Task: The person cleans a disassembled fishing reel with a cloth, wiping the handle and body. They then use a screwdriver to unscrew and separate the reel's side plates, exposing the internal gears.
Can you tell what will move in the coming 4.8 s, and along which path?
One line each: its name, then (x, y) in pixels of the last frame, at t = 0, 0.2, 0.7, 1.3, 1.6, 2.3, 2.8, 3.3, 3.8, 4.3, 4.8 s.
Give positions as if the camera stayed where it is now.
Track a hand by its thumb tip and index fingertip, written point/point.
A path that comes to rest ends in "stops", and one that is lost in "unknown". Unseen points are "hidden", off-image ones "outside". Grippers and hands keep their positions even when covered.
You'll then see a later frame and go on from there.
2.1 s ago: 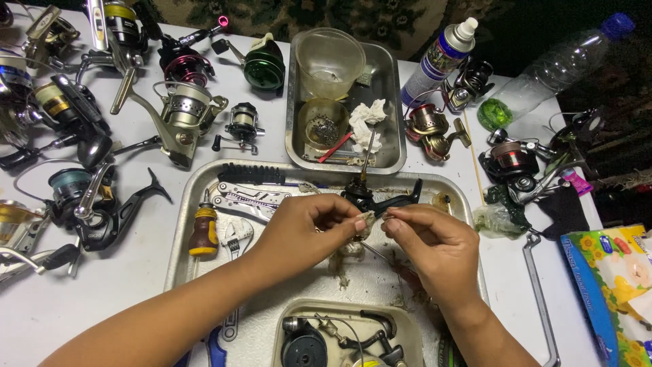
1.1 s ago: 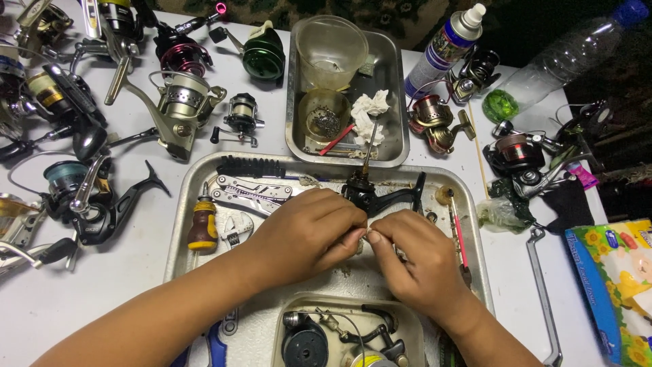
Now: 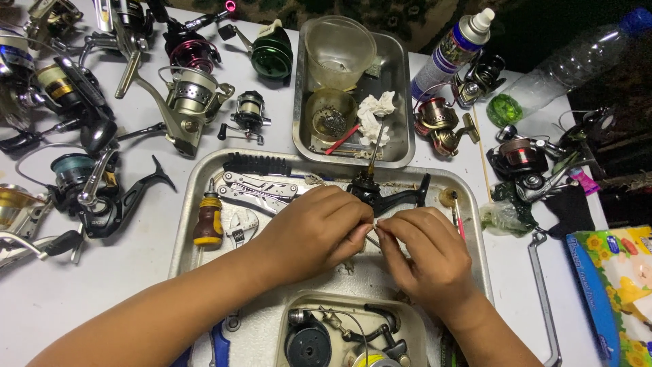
left hand: (369, 226)/(368, 218) (370, 227)/(368, 222) (371, 230)/(369, 222) (372, 231)/(370, 225) (372, 215)/(369, 213) (364, 212)/(364, 206) (367, 213)/(366, 211) (365, 208)/(364, 204) (370, 213)/(366, 215) (366, 211)/(365, 203) (366, 207)/(367, 203)
right hand: (383, 227)/(383, 226) (384, 232)/(381, 230) (383, 232)/(384, 230) (384, 232)/(383, 229) (383, 223)/(386, 215) (379, 216)/(381, 209) (381, 218)/(381, 216) (381, 213)/(384, 211) (384, 215)/(381, 219) (377, 215)/(380, 211) (382, 213)/(379, 210)

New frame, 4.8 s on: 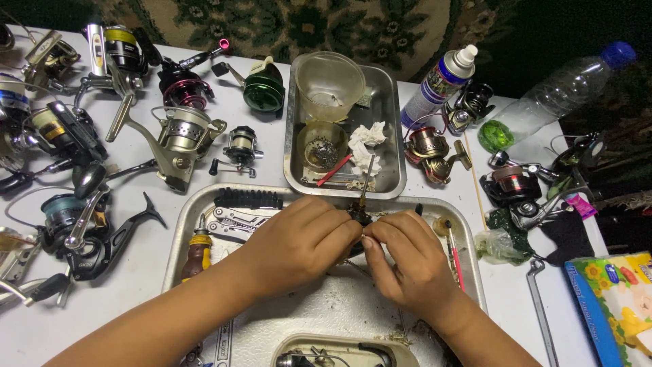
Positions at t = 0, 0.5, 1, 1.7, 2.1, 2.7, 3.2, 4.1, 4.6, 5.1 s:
dirty crumpled tissue: hidden (336, 239) (354, 248) (355, 243) (354, 242) (358, 239) (363, 238) (361, 249) (366, 231) (355, 236)
left hand: (353, 232)/(354, 228) (359, 237)/(359, 230) (364, 226)/(369, 229) (358, 225)/(362, 216) (359, 225)/(361, 220) (354, 222)/(356, 218) (347, 220)/(354, 206) (356, 236)/(362, 196) (353, 225)/(351, 184) (352, 225)/(343, 183)
right hand: (369, 238)/(367, 235) (370, 237)/(371, 219) (367, 229)/(370, 223) (370, 229)/(372, 220) (363, 235)/(365, 218) (378, 226)/(374, 215) (383, 224)/(378, 210) (371, 232)/(364, 228) (392, 225)/(386, 210) (371, 229)/(369, 217)

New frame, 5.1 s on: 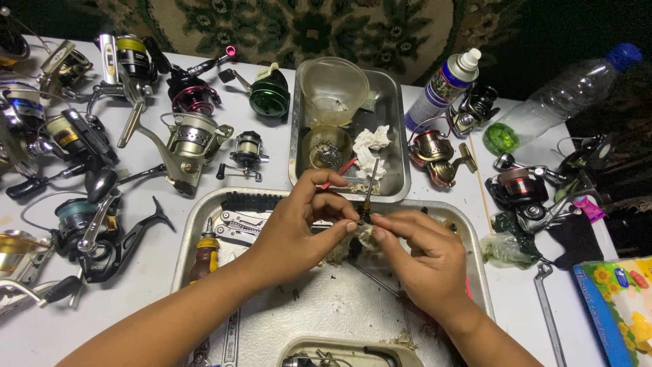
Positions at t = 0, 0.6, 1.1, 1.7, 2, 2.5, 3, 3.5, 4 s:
dirty crumpled tissue: (359, 240) (356, 247) (350, 239) (416, 304) (374, 285) (346, 275) (336, 302) (327, 293) (331, 275)
left hand: (355, 228)/(347, 186) (355, 237)/(352, 201) (349, 216)/(338, 183) (299, 275)/(306, 269) (296, 276)/(305, 271) (355, 290)/(367, 257) (322, 319)/(331, 319) (330, 292)/(335, 287) (340, 249)/(344, 246)
right hand: (375, 232)/(373, 220) (366, 243)/(365, 235) (378, 241)/(375, 232) (441, 296)/(435, 284) (394, 298)/(382, 287) (354, 279)/(351, 273) (342, 270)/(339, 262) (344, 279)/(353, 278) (364, 262)/(366, 257)

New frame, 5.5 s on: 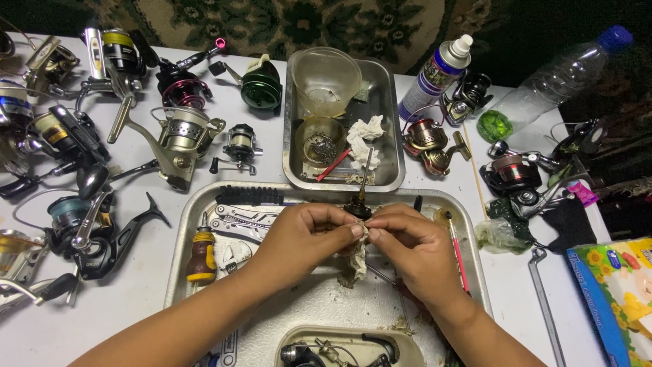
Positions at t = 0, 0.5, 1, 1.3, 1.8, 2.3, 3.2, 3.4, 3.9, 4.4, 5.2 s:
dirty crumpled tissue: (354, 255) (353, 260) (358, 260) (358, 258) (361, 256) (362, 260) (365, 257) (366, 257) (371, 256) (366, 254) (352, 251)
left hand: (361, 230)/(363, 231) (356, 240)/(357, 241) (361, 241)/(360, 234) (359, 239)/(358, 231) (358, 240)/(361, 229) (359, 242)/(360, 237) (361, 249)/(362, 240) (361, 252)/(363, 241) (365, 250)/(366, 242) (365, 250)/(362, 240) (352, 227)/(354, 222)
right hand: (372, 234)/(367, 227) (370, 236)/(371, 234) (376, 236)/(370, 236) (375, 238)/(369, 228) (373, 238)/(374, 233) (378, 244)/(372, 238) (373, 246)/(373, 239) (375, 245)/(374, 241) (378, 248)/(372, 242) (377, 246)/(372, 240) (380, 237)/(383, 234)

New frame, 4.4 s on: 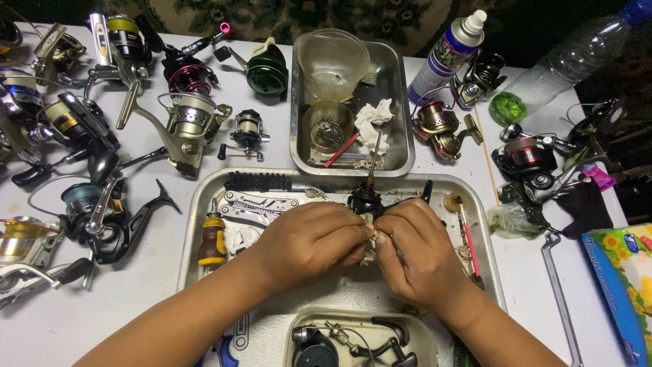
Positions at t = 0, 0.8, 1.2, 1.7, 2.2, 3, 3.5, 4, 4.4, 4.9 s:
dirty crumpled tissue: (369, 245) (355, 241) (356, 241) (358, 254) (363, 251) (366, 259) (370, 243) (359, 244) (366, 259) (370, 257)
tiny metal pin: hidden (378, 223) (378, 222) (374, 226) (369, 219) hidden hidden hidden hidden (363, 212)
left hand: (368, 241)/(365, 231) (355, 217)/(357, 212) (357, 217)/(362, 212) (369, 227)/(373, 222) (364, 223)/(369, 225) (365, 234)/(365, 226) (357, 228)/(357, 221) (357, 234)/(360, 228) (360, 237)/(363, 227) (356, 215)/(362, 215)
right hand: (380, 236)/(375, 230) (384, 227)/(387, 224) (383, 224)/(388, 223) (373, 227)/(381, 226) (368, 230)/(374, 225) (372, 238)/(375, 235) (378, 230)/(382, 218) (372, 242)/(371, 231) (377, 236)/(373, 233) (399, 242)/(383, 237)

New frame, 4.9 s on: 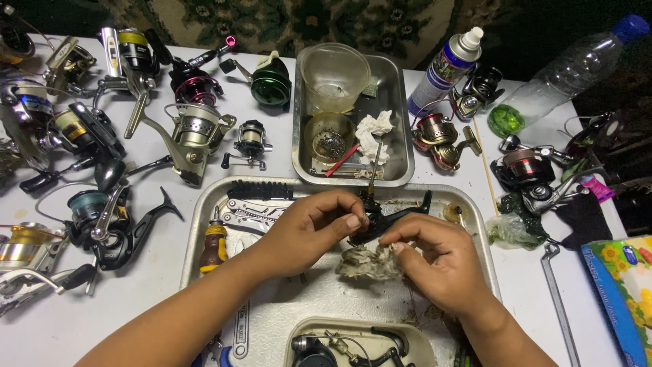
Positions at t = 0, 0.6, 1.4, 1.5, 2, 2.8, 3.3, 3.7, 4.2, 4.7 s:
dirty crumpled tissue: (371, 263) (364, 288) (364, 288) (364, 288) (364, 288) (364, 288) (364, 288) (364, 288) (385, 302) (382, 302)
small brass bushing: hidden hidden hidden hidden (322, 248) (322, 248) (347, 246) (370, 245) (415, 279) (436, 269)
tiny metal pin: (365, 218) (369, 229) (384, 223) (395, 222) hidden hidden hidden hidden hidden hidden
left hand: (358, 221)/(364, 221) (363, 230)/(365, 234) (363, 223)/(363, 224) (350, 206)/(357, 214) (294, 154)/(310, 163) (281, 156)/(304, 163) (288, 162)/(306, 157) (352, 221)/(364, 212) (381, 277)/(369, 274) (376, 281)/(373, 284)
right hand: (399, 248)/(384, 243) (374, 244)/(372, 220) (393, 228)/(393, 221) (402, 224)/(407, 219) (350, 259)/(338, 250) (333, 248)/(328, 244) (324, 256)/(326, 249) (374, 253)/(376, 238) (423, 283)/(423, 274) (442, 274)/(443, 266)

